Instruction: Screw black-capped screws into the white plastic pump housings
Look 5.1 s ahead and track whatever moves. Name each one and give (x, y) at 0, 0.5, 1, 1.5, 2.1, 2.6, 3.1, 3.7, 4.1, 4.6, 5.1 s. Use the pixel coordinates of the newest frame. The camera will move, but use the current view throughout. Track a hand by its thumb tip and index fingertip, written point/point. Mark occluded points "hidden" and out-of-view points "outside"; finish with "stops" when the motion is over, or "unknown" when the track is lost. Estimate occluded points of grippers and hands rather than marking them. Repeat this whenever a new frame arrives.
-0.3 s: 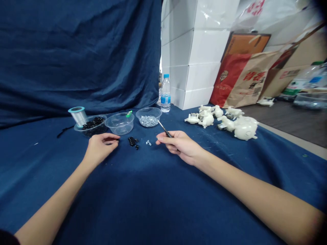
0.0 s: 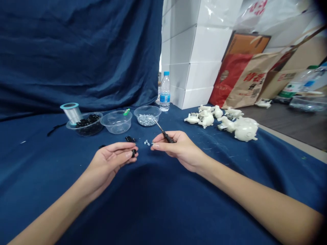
black-handled screwdriver: (165, 134) (150, 154) (150, 155) (152, 153) (151, 153) (152, 151) (153, 143) (155, 139) (156, 141) (152, 164) (154, 160)
small black plastic cap: (134, 152) (140, 164) (141, 163) (141, 162) (140, 163) (139, 161) (136, 158) hidden hidden hidden hidden
small silver screw: (152, 144) (146, 162) (147, 162) (147, 160) (147, 160) (148, 158) (141, 168) (144, 167) (143, 165) (143, 162) (142, 160)
left hand: (135, 150)/(136, 144) (140, 163)/(141, 155) (140, 164)/(141, 158) (142, 163)/(142, 157) (143, 162)/(141, 156) (142, 160)/(140, 152) (136, 156)/(138, 152) (142, 167)/(150, 162) (140, 156)/(144, 157) (144, 162)/(147, 160) (143, 161)/(145, 157)
right hand: (152, 147)/(153, 142) (144, 169)/(144, 159) (143, 169)/(144, 161) (143, 164)/(144, 159) (141, 164)/(144, 161) (143, 163)/(142, 156) (147, 148)/(145, 142) (150, 145)/(147, 142) (146, 156)/(146, 148) (144, 165)/(137, 161) (147, 161)/(142, 161)

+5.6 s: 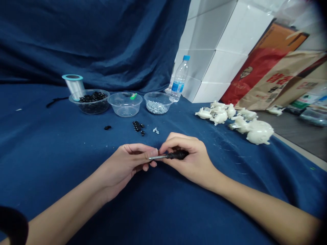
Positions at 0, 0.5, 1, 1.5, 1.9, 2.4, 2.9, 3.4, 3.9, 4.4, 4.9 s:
black-handled screwdriver: (168, 156) (170, 142) (166, 141) (165, 143) (165, 143) (168, 139) (167, 137) (165, 138) (165, 139) (164, 140) (162, 145)
small black plastic cap: hidden (155, 150) (156, 149) (156, 151) (158, 151) (161, 148) (159, 146) (141, 134) (140, 135) (141, 136) (141, 139)
small silver screw: (158, 149) (159, 151) (159, 151) (158, 153) (160, 152) (163, 150) (162, 147) (143, 135) (143, 135) (143, 136) (144, 140)
left hand: (161, 154)/(158, 154) (154, 146)/(157, 143) (155, 147)/(158, 142) (157, 149)/(157, 144) (160, 149)/(158, 145) (162, 146)/(158, 141) (162, 145)/(158, 140) (139, 132)/(139, 130) (138, 134)/(139, 131) (143, 135)/(140, 129) (146, 138)/(143, 132)
right hand: (158, 156)/(161, 155) (156, 152)/(163, 153) (157, 154)/(161, 153) (156, 156)/(162, 155) (158, 154)/(163, 154) (161, 149)/(165, 151) (161, 147)/(163, 147) (165, 141)/(157, 134) (164, 143)/(158, 138) (165, 143)/(157, 139) (161, 143)/(156, 151)

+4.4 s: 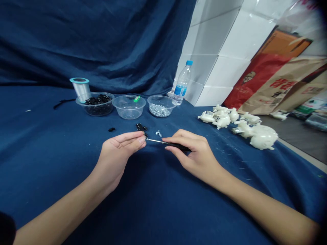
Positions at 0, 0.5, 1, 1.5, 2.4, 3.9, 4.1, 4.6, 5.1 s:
black-handled screwdriver: (168, 143) (166, 148) (167, 147) (169, 144) (169, 146) (168, 150) (167, 153) (170, 146) (171, 149)
right hand: (169, 146)/(161, 142) (165, 146)/(159, 154) (167, 150)/(162, 152) (170, 148)/(166, 144) (167, 149)/(166, 149) (167, 148)/(166, 161) (165, 152)/(164, 160) (172, 150)/(165, 147) (165, 157)/(168, 144)

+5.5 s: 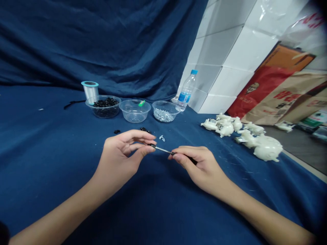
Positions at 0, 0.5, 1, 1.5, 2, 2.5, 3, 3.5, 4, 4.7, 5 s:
left hand: (155, 146)/(155, 138) (154, 145)/(152, 133) (156, 146)/(156, 136) (156, 146)/(154, 136) (155, 145)/(151, 131) (156, 147)/(153, 136) (157, 144)/(153, 133) (157, 148)/(156, 138) (158, 146)/(153, 136) (158, 145)/(152, 137) (157, 147)/(154, 140)
right hand: (173, 154)/(169, 162) (173, 154)/(175, 150) (174, 155)/(170, 159) (175, 154)/(170, 159) (172, 159)/(175, 151) (174, 155)/(171, 164) (177, 153)/(174, 150) (173, 157)/(169, 160) (178, 155)/(171, 155) (177, 154)/(172, 152) (173, 155)/(173, 168)

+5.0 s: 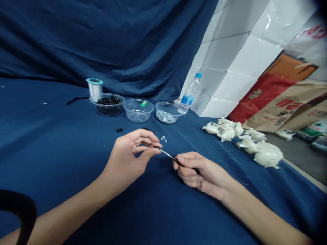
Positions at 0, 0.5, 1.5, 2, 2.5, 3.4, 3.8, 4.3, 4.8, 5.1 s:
black-handled screwdriver: (177, 161) (179, 155) (178, 160) (180, 157) (179, 164) (179, 152) (179, 152) (179, 158) (178, 160) (179, 166)
small black plastic cap: (157, 148) (158, 146) (157, 150) (159, 147) (159, 153) (156, 146) (155, 148) (155, 152) (156, 154) (158, 154)
left hand: (161, 148)/(158, 141) (162, 145)/(155, 137) (161, 150)/(155, 140) (165, 147)/(155, 135) (163, 152)/(158, 146) (157, 146)/(158, 140) (156, 148)/(157, 148) (155, 152)/(159, 153) (155, 153)/(161, 154) (159, 154)/(164, 155)
right hand: (176, 157)/(175, 170) (180, 158)/(173, 154) (175, 158)/(173, 167) (181, 161)/(178, 156) (178, 158)/(178, 168) (179, 156)/(178, 148) (181, 157)/(177, 152) (178, 161)/(176, 159) (177, 164)/(179, 164) (179, 164)/(179, 169)

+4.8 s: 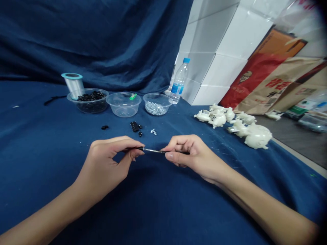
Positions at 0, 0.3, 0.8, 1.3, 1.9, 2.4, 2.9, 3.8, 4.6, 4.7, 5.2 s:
black-handled screwdriver: (165, 152) (166, 158) (173, 133) (173, 133) (172, 133) (172, 133) (171, 135) (170, 135) stops
small black plastic cap: (141, 148) (142, 149) (119, 124) (127, 128) (136, 128) (137, 129) (136, 129) hidden hidden hidden hidden
small black plastic cap: hidden hidden (141, 134) (141, 134) (141, 134) (141, 134) (141, 134) (140, 135) (140, 141) (139, 141) (137, 133)
left hand: (139, 147)/(146, 148) (143, 148)/(149, 148) (123, 120)/(123, 119) (131, 124)/(130, 123) (136, 130)/(142, 125) (137, 133)/(143, 125) (135, 134)/(143, 126) (137, 135)/(145, 131) (137, 141)/(140, 141) (137, 141)/(137, 142) (135, 134)/(136, 129)
right hand: (163, 156)/(166, 156) (166, 156)/(167, 162) (172, 132)/(173, 137) (171, 133)/(173, 137) (172, 133)/(173, 136) (171, 134)/(172, 137) (169, 135)/(170, 139) (169, 136)/(170, 140) stops

